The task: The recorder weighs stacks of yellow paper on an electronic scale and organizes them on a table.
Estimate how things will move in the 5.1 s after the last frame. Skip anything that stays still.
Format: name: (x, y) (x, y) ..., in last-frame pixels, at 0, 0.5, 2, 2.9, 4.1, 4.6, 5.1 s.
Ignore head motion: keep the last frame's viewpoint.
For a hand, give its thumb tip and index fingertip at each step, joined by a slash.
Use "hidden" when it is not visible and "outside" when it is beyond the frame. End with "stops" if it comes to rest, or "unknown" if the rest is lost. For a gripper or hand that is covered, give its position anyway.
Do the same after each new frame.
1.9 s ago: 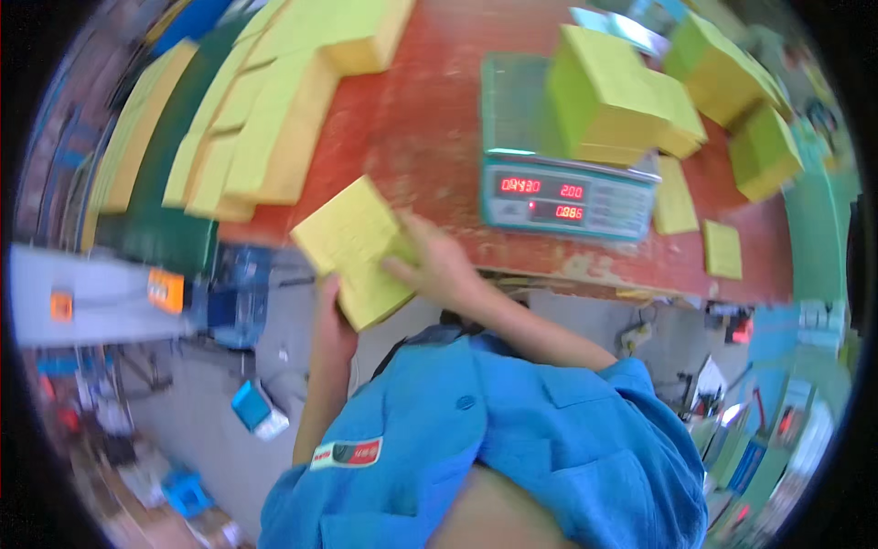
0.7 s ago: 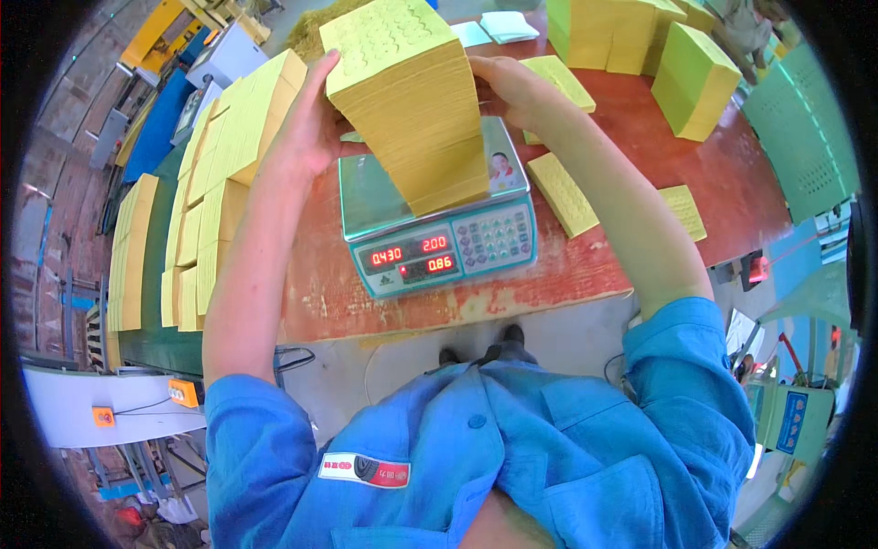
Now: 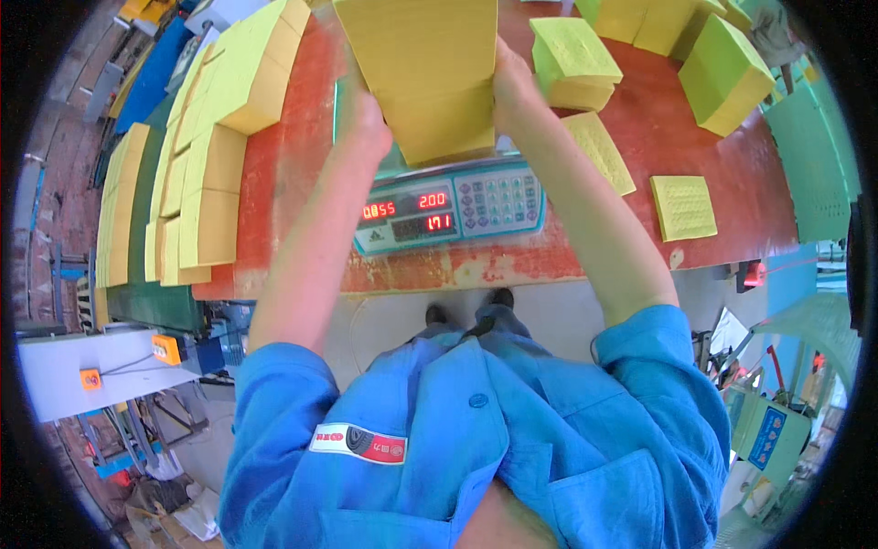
yellow paper stack: (418, 38) (418, 10) stops
thin bunch of yellow sheets: hidden hidden (594, 157) (612, 190) outside outside hidden
left hand: (362, 45)/(385, 37) (255, 291)/(263, 281) (593, 195)/(590, 189) (598, 234)/(601, 209) outside (265, 27)/(285, 46) (201, 177)/(226, 177)
right hand: (486, 25)/(456, 34) (630, 188)/(609, 182) (624, 283)/(613, 272) (635, 212)/(628, 208) outside outside (589, 85)/(576, 77)

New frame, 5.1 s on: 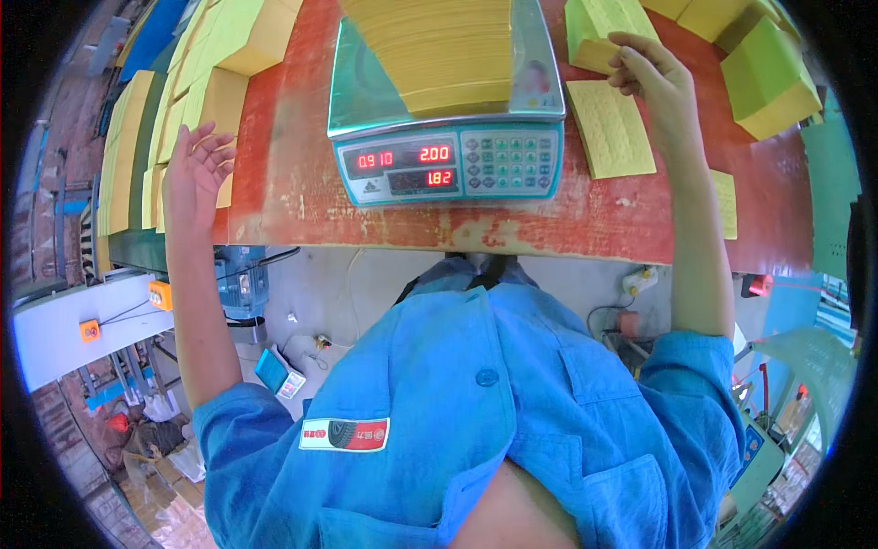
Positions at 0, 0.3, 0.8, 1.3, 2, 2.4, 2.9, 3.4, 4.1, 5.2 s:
yellow paper stack: (428, 16) (428, 16) outside outside (784, 159) (779, 179) (810, 179) (821, 156) (837, 161) hidden
yellow paper stack: (450, 75) (450, 75) (435, 84) (449, 95) (796, 183) (784, 202) (812, 210) (793, 189) (809, 183) (815, 158)
left hand: (185, 129)/(214, 126) (179, 34)/(218, 32) outside outside (737, 140)/(747, 116) (744, 157)/(747, 145) (807, 178)/(802, 158) (830, 147)/(820, 143) unknown
right hand: (626, 51)/(612, 40) (572, 18)/(558, 15) outside (477, 118)/(449, 125) (802, 234)/(809, 213) (791, 245)/(801, 230) (813, 221)/(811, 206) (806, 195)/(798, 192) (794, 185)/(810, 200) (811, 233)/(813, 228)

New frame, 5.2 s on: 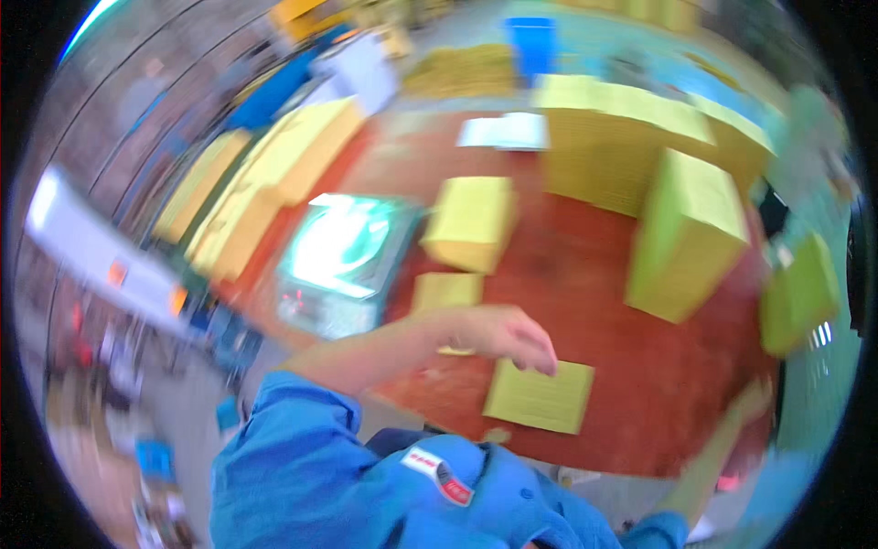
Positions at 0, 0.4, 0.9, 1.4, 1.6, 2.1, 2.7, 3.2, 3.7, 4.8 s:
yellow paper stack: hidden (240, 196) (265, 187) (268, 228) (240, 290) (228, 334) (290, 221) (298, 240) stops
yellow paper stack: hidden (287, 158) (287, 158) (287, 158) (287, 158) (287, 158) (287, 158) (287, 158) (304, 156) (237, 315)
left hand: (534, 370)/(555, 371) (219, 262)/(231, 263) (279, 175)/(271, 160) (285, 235)/(281, 203) (252, 304)/(251, 265) (222, 346)/(217, 320) (268, 233)/(298, 218) (264, 193)/(269, 200) (317, 158)/(310, 141) (213, 327)/(235, 320)
right hand: (768, 393)/(774, 386) (378, 351)/(367, 332) (264, 365)/(258, 348) (262, 359)/(258, 346) (261, 370)/(264, 364) (243, 368)/(247, 356) (278, 245)/(269, 209) (233, 317)/(230, 292) (256, 320)/(257, 306) (241, 318)/(252, 302)

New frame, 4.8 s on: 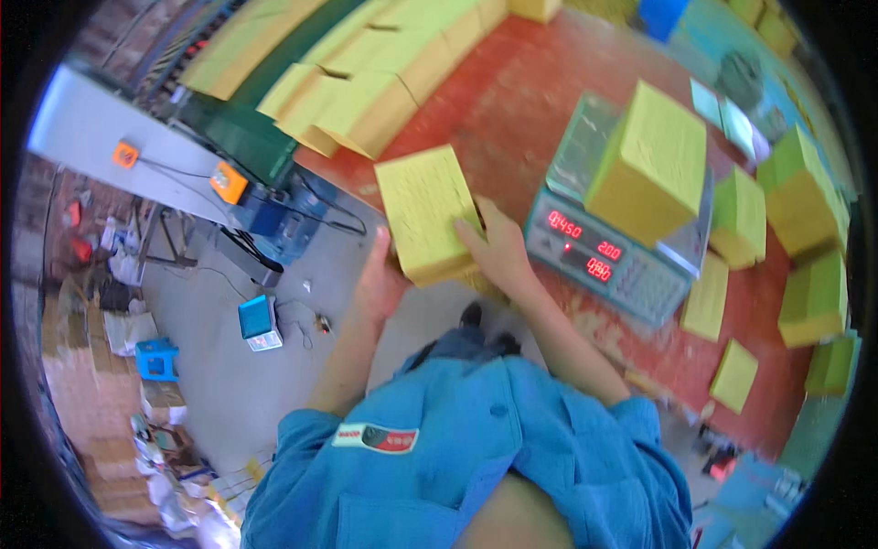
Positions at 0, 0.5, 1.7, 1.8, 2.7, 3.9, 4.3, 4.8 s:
yellow paper stack: (648, 165) (648, 165) (648, 165) (648, 165) (648, 165) (648, 165) (648, 165) (629, 195)
yellow paper stack: (431, 214) (491, 176) (676, 130) (676, 130) (677, 125) (677, 125) (677, 125) (647, 105)
left hand: (386, 230)/(415, 220) (395, 184)/(428, 158) (667, 70)/(657, 89) (666, 67)/(656, 88) (530, 83)/(543, 78) (662, 373)/(664, 367) (716, 337)/(737, 314) (655, 45)/(638, 65)
right hand: (459, 228)/(472, 202) (588, 236)/(582, 204) (722, 156)/(700, 148) (723, 156)/(701, 148) (730, 241)/(722, 222) (684, 411)/(691, 398) (681, 384)/(687, 368) (685, 147)/(671, 136)

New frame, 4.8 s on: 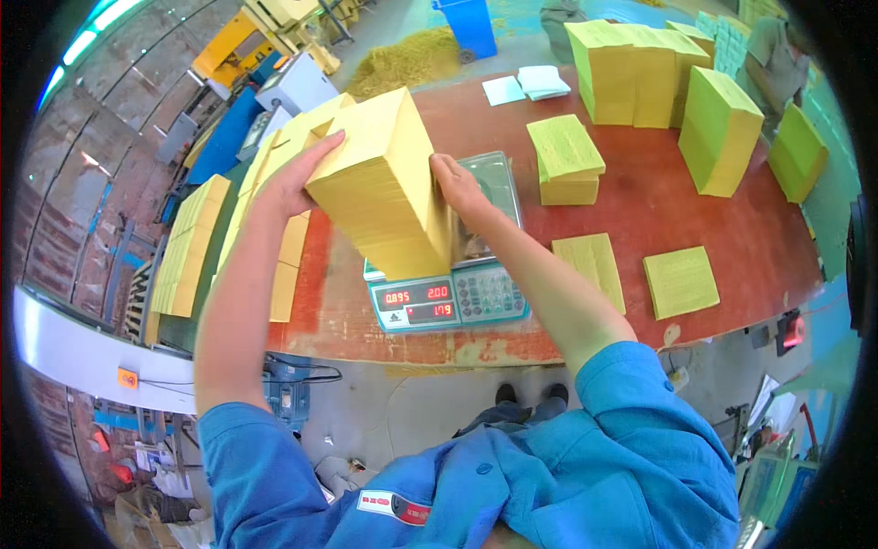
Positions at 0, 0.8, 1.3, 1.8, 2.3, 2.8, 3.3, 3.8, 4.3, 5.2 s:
yellow paper stack: (412, 233) (472, 274) (761, 220) (769, 246) (800, 223) (767, 216) (779, 217) (778, 179) (779, 169) (779, 169)
yellow paper stack: (373, 165) (383, 237) (718, 193) (744, 218) (796, 183) (773, 154) (800, 164) (791, 136) (788, 144) (788, 144)
left hand: (330, 131)/(350, 145) (331, 218)/(360, 214) (663, 178)/(663, 163) (699, 216)/(695, 206) (807, 156)/(789, 130) (766, 135)/(760, 142) (790, 147)/(782, 161) (784, 114)/(768, 123) (780, 209)/(770, 207) (318, 143)/(313, 137)
right hand: (433, 159)/(431, 157) (488, 292)/(478, 273) (772, 268)/(782, 238) (777, 279)/(787, 258) (803, 236)/(792, 221) (783, 195)/(767, 200) (774, 235)/(783, 236) (769, 197)/(777, 197) (786, 211)/(783, 202) (348, 351)/(336, 326)

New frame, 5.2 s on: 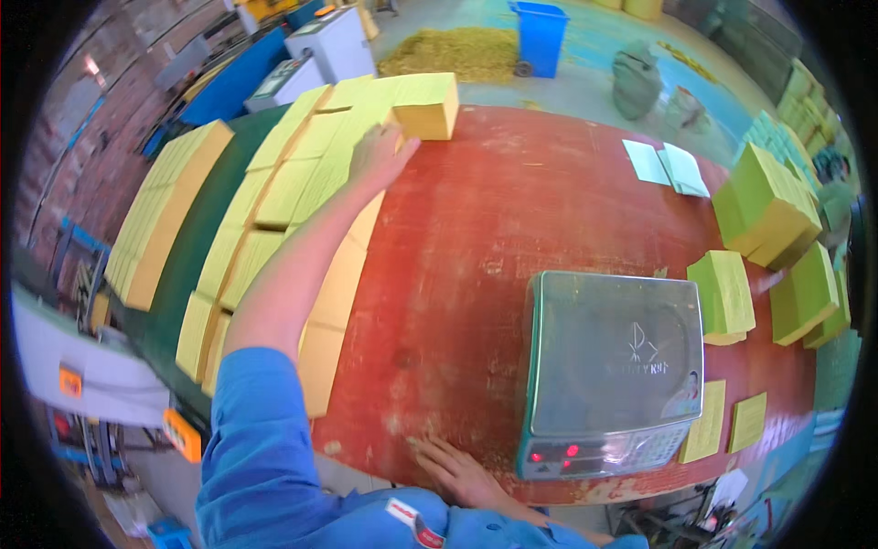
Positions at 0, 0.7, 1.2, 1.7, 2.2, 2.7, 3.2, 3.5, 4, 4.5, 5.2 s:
yellow paper stack: (427, 106) (450, 139) (420, 417) (417, 479) (630, 382) (651, 354) (653, 372) stops
yellow paper stack: (313, 368) (313, 368) (313, 368) (313, 368) (313, 368) (313, 368) (327, 410) (364, 463) (356, 478) (550, 480) (690, 279)
left hand: (412, 148)/(397, 134) (451, 140)/(445, 113) (420, 457)/(417, 403) (408, 516)/(384, 468) (514, 392)/(586, 365) (458, 399)/(457, 388) (337, 424)/(325, 382) (344, 488)/(310, 458) (339, 487)/(341, 454) (397, 536)/(433, 459) (711, 268)/(667, 245)
right hand: (432, 485)/(419, 456) (440, 467)/(446, 441) (421, 509)/(414, 501) (448, 516)/(431, 495) (608, 459)/(660, 413) (657, 387)/(670, 346) (530, 514)/(527, 486) (397, 448)/(397, 406) (390, 488)/(404, 455) (659, 460)/(608, 426) (719, 291)/(694, 301)

